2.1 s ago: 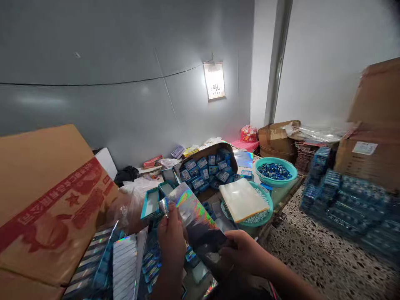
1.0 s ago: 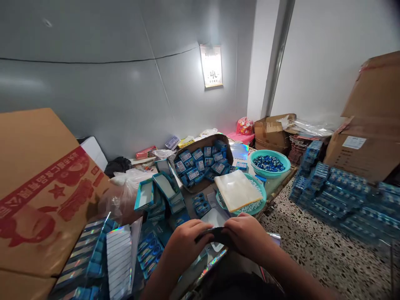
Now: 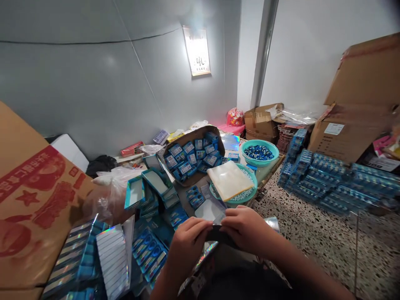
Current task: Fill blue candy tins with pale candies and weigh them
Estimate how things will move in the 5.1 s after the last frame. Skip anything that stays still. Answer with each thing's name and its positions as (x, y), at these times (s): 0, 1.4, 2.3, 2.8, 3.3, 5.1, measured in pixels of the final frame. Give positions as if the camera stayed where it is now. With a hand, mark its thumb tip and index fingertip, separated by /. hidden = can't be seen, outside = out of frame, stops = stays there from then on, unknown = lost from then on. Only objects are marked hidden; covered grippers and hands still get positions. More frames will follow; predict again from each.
holographic sticker sheet: (216, 234) (203, 266) (217, 260) (218, 195) (187, 221) (229, 172)
left hand: (208, 226)/(213, 226) (202, 243)/(203, 253) (197, 251)/(199, 252) (206, 241)/(208, 248) (221, 225)/(223, 214) (159, 243)/(153, 246)
right hand: (223, 227)/(226, 234) (206, 249)/(204, 252) (228, 257)/(221, 242) (224, 204)/(229, 186) (221, 225)/(215, 232) (239, 172)/(240, 170)

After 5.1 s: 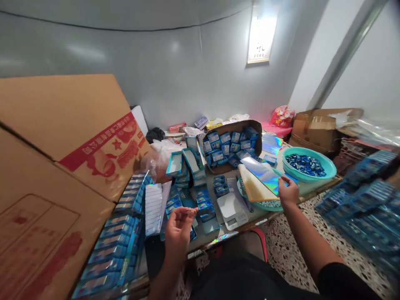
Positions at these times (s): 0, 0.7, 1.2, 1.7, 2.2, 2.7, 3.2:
holographic sticker strip: (190, 212) (193, 212) (180, 213) (182, 217) (182, 209) (179, 210) (180, 213)
left hand: (193, 211)/(187, 211) (180, 218)/(170, 211) (174, 212)/(169, 216) (174, 217)/(167, 216) (173, 219)/(174, 214) (172, 212)/(179, 215) (175, 215)/(177, 220)
right hand: (279, 177)/(280, 176) (201, 209)/(200, 212) (184, 208)/(189, 213) (187, 214)/(189, 218) (188, 204)/(189, 209) (182, 201)/(186, 209) (185, 205)/(188, 212)

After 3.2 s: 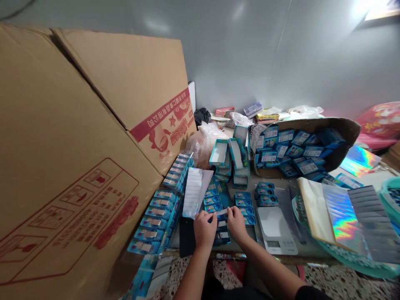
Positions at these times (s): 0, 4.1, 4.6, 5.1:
holographic sticker sheet: (356, 221) outside outside outside
right hand: (228, 206)/(228, 214) outside outside outside

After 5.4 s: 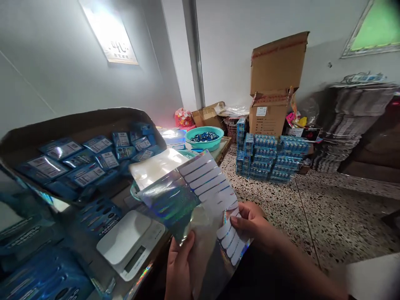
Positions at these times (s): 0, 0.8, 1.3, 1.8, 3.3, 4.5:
holographic sticker sheet: (195, 215) (219, 234) (227, 224) (191, 218) (161, 229) (152, 217)
left hand: (192, 231)/(190, 223) (196, 248)/(204, 242) (206, 243)/(214, 244) (191, 230)/(189, 233) (178, 239)/(179, 218) (175, 216)/(179, 209)
right hand: (233, 219)/(221, 215) (220, 205)/(221, 209) (233, 205)/(228, 206) (221, 195)/(214, 199) (185, 230)/(186, 236) (183, 204)/(179, 206)

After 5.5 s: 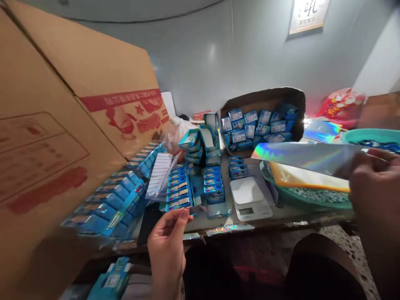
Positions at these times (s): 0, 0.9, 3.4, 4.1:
holographic sticker sheet: (306, 158) (267, 156) (276, 153) (277, 155)
holographic sticker strip: (195, 210) (176, 183) hidden hidden
left hand: (186, 210)/(181, 212) (174, 187)/(173, 188) unknown
right hand: (344, 157)/(360, 147) (178, 192)/(179, 185) (292, 168)/(291, 166) (292, 170)/(294, 169)

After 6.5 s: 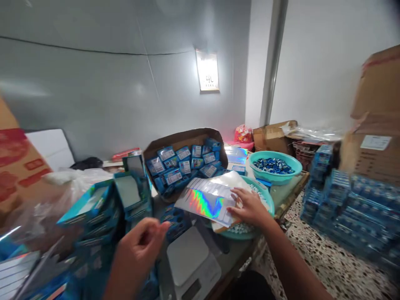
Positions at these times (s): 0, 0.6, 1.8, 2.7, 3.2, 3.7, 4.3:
holographic sticker strip: hidden hidden (218, 198) (215, 200) (207, 205) (180, 221) (149, 242)
left hand: (162, 226)/(155, 237) (219, 202)/(223, 199) (217, 201)/(218, 193) (216, 201)/(218, 198) (211, 211)/(208, 210) (178, 221)/(173, 228) (129, 254)/(129, 266)
right hand: (229, 206)/(230, 191) (226, 207)/(227, 198) (227, 207)/(227, 198) (227, 206)/(228, 198) (228, 208)/(227, 200) (229, 207)/(228, 200) (191, 241)/(180, 221)

